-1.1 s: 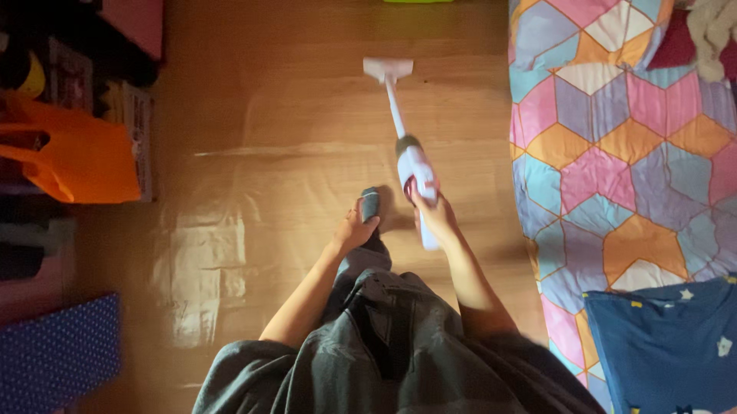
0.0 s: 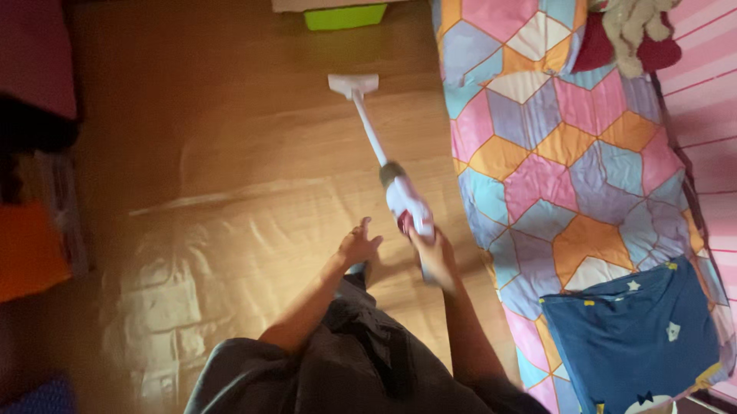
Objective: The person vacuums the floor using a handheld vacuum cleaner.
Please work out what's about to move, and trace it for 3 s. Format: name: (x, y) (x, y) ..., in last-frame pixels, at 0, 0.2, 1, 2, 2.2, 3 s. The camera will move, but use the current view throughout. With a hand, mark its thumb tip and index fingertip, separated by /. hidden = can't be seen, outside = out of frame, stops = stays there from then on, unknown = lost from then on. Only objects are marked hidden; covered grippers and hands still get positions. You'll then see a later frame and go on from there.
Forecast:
white stick vacuum cleaner: (394, 178) (418, 198) (457, 183) (483, 202) (473, 171) (484, 208)
left hand: (381, 236)/(367, 215) (403, 224)/(390, 205) (416, 211)/(404, 192) (444, 232)/(428, 217) (440, 236)/(423, 220) (459, 232)/(442, 216)
right hand: (409, 226)/(422, 219) (435, 261)/(437, 260) (472, 242)/(473, 247) (509, 250)/(506, 255) (481, 204)/(480, 216) (509, 256)/(509, 259)

